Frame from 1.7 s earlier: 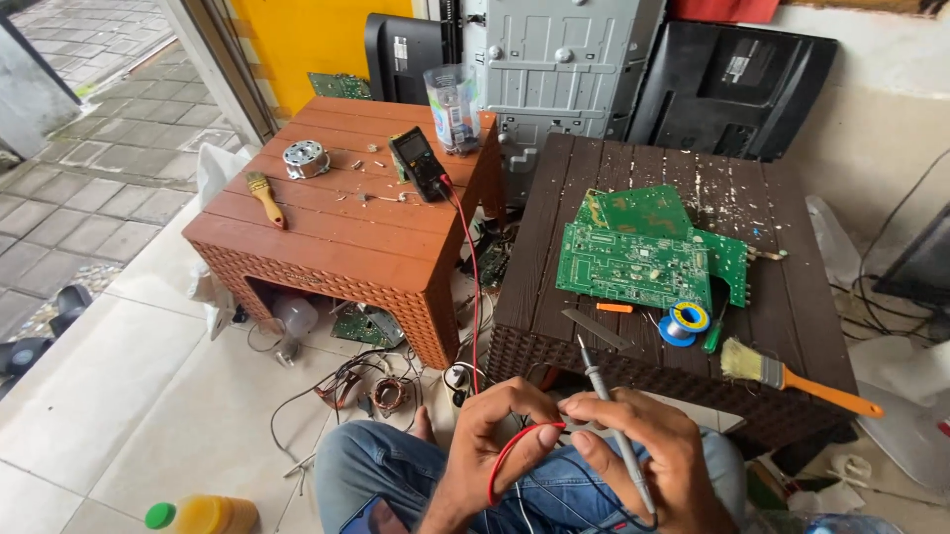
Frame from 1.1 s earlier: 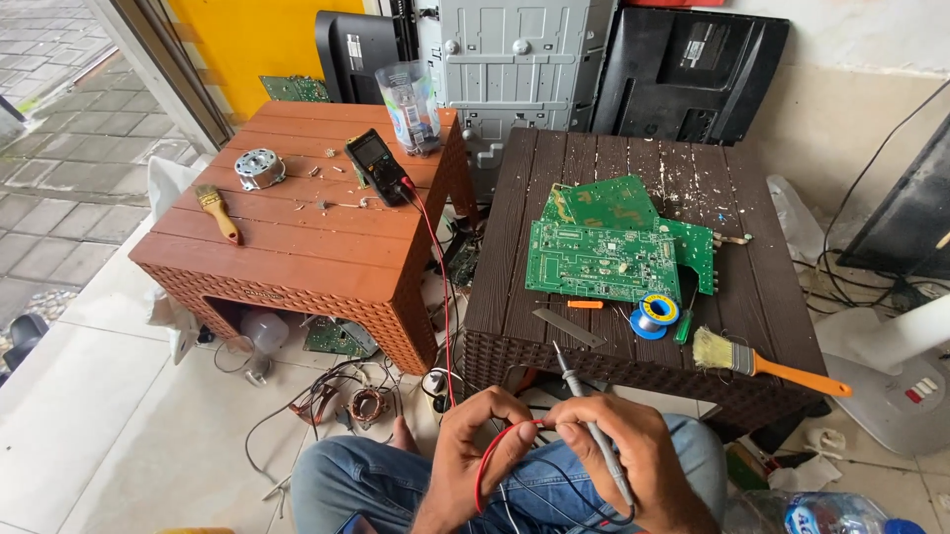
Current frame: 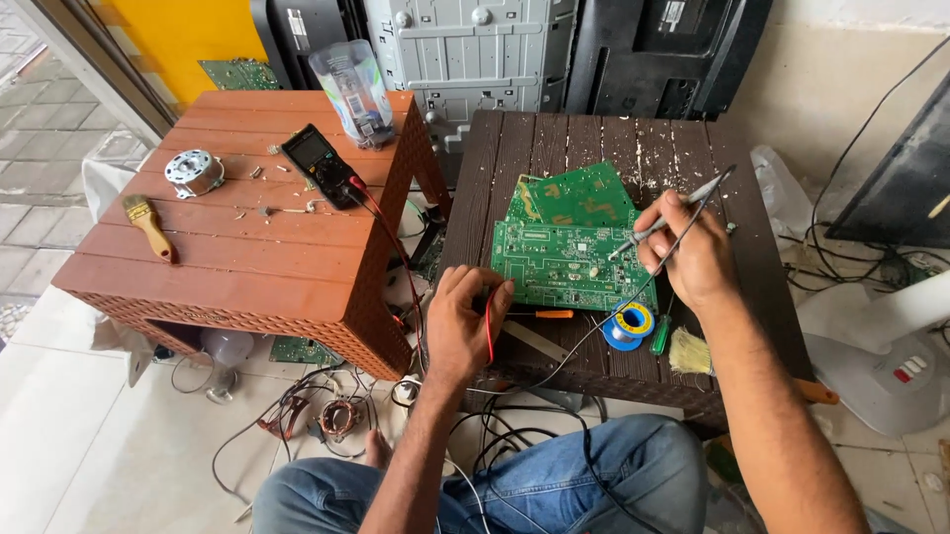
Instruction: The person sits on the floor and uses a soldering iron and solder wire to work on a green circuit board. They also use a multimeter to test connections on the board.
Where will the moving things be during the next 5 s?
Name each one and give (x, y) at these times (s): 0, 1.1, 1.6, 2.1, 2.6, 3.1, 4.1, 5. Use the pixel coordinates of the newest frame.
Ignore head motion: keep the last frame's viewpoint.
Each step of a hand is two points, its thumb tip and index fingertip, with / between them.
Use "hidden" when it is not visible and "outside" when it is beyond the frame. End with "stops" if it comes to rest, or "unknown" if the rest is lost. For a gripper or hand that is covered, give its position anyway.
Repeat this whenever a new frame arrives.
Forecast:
red multimeter probe with red lead: (490, 295) (492, 298) (488, 299) (505, 286) stops
right hand: (668, 193)/(635, 227) (646, 211)/(638, 234) stops

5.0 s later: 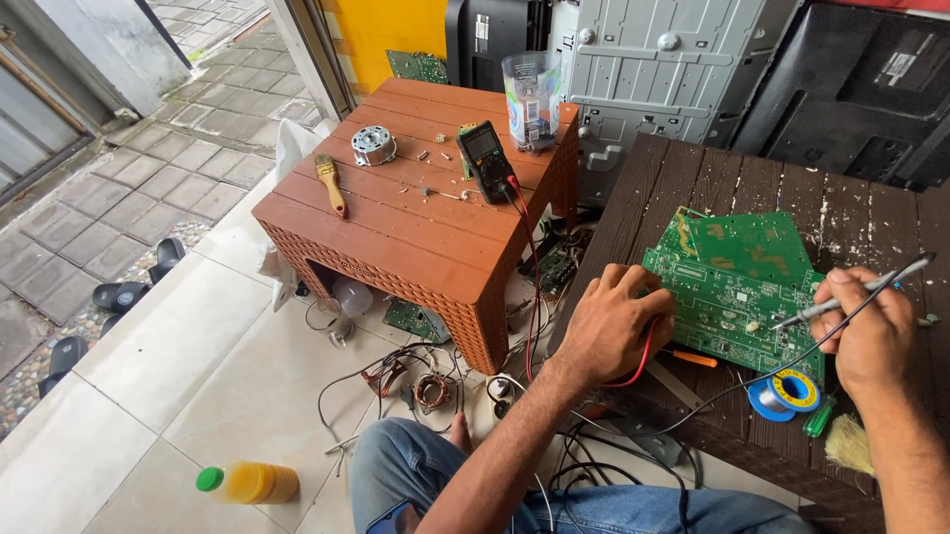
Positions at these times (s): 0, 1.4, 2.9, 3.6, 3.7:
grey multimeter probe with black lead: (849, 297) (858, 297) (872, 288) (907, 287) (910, 287)
red multimeter probe with red lead: (655, 319) (628, 306) (634, 310) (642, 311) (644, 308)
left hand: (672, 320)/(664, 314) (653, 300)/(647, 304) (669, 306)/(664, 313) (680, 308)/(674, 315) (679, 306)/(674, 311)
right hand: (835, 275)/(825, 295) (856, 273)/(836, 296) (866, 269)/(844, 272) (915, 267)/(876, 281) (913, 265)/(876, 279)

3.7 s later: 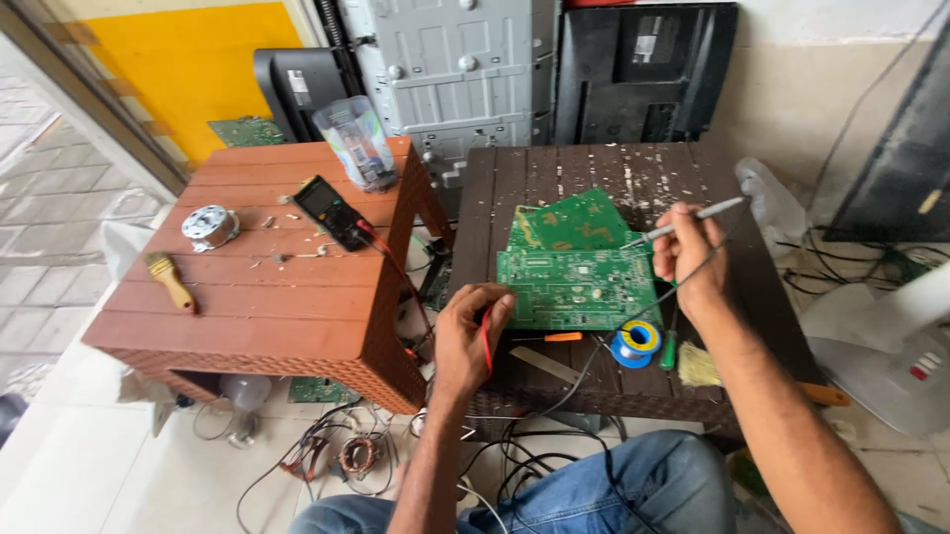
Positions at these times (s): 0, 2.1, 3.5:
grey multimeter probe with black lead: (683, 223) (644, 429) (701, 496)
red multimeter probe with red lead: (488, 310) (565, 516) (559, 510)
left hand: (514, 300)/(515, 304) (572, 517)/(568, 507) (561, 487)/(568, 489)
right hand: (678, 206)/(661, 224) (648, 480)/(631, 452) (683, 505)/(665, 456)

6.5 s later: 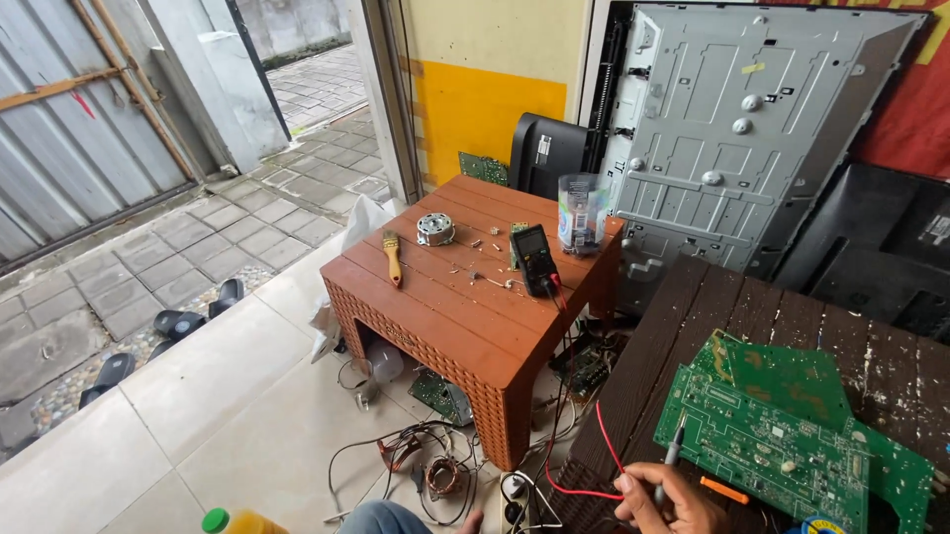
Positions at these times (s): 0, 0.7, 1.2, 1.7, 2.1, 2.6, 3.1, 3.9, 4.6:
grey multimeter probe with black lead: (669, 463) (668, 470) (701, 489) outside outside outside (941, 436) (933, 433) (931, 437)
red multimeter probe with red lead: (623, 478) (617, 483) (653, 499) outside (678, 432) (711, 392) (711, 393) (711, 398) (699, 403)
right hand: (626, 476)/(619, 474) (623, 482)/(614, 477) (652, 499)/(647, 495) outside outside outside (944, 412)/(896, 429) (933, 408)/(889, 429) (930, 412)/(887, 431)

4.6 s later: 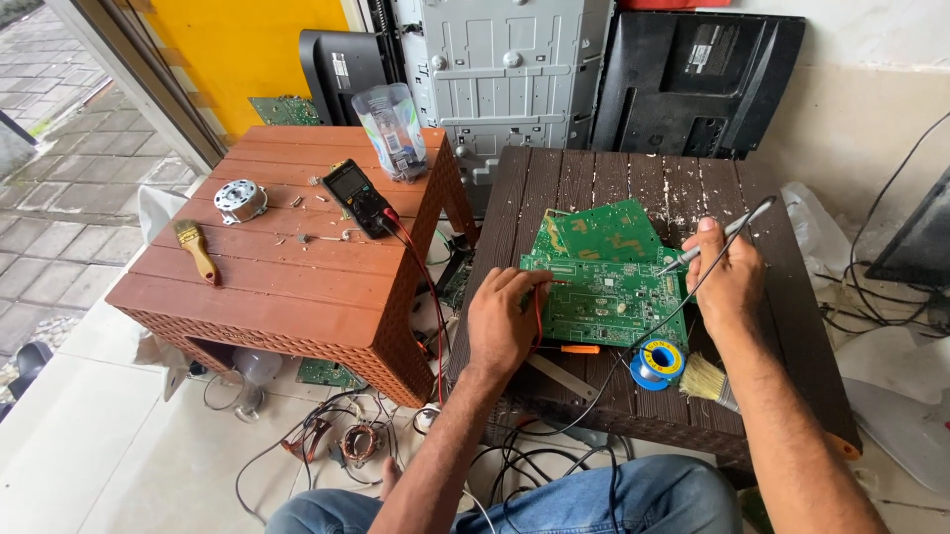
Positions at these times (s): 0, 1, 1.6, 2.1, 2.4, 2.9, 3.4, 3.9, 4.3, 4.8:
red multimeter probe with red lead: (540, 285) (532, 283) (535, 284) (525, 285) (517, 279) (509, 271) (541, 270) (508, 243) stops
left hand: (547, 284)/(550, 276) (532, 280)/(539, 278) (537, 282)/(541, 276) (530, 287)/(533, 280) (523, 282)/(526, 275) (516, 275)/(519, 256) (551, 278)/(553, 263) (518, 233)/(527, 245) stops
right hand: (709, 220)/(685, 248) (708, 221)/(691, 250) (703, 222)/(686, 252) (727, 234)/(705, 236) (705, 234)/(706, 233) (702, 229)/(694, 233) (704, 229)/(691, 240) (711, 226)/(696, 240) (705, 224)/(692, 241) (707, 230)/(694, 247)

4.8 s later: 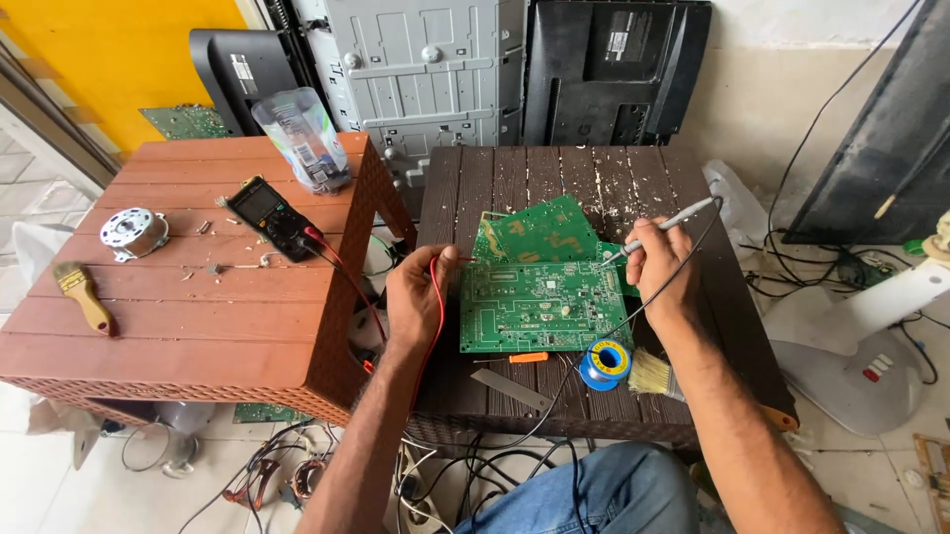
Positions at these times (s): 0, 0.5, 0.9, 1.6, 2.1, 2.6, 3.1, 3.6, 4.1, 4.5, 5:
red multimeter probe with red lead: (442, 260) (525, 272) (516, 273) (512, 283) (510, 285) (510, 284) (508, 287) stops
left hand: (455, 247)/(463, 252) (542, 273)/(548, 267) (531, 272)/(530, 269) (529, 287)/(525, 283) (523, 286)/(521, 281) stops

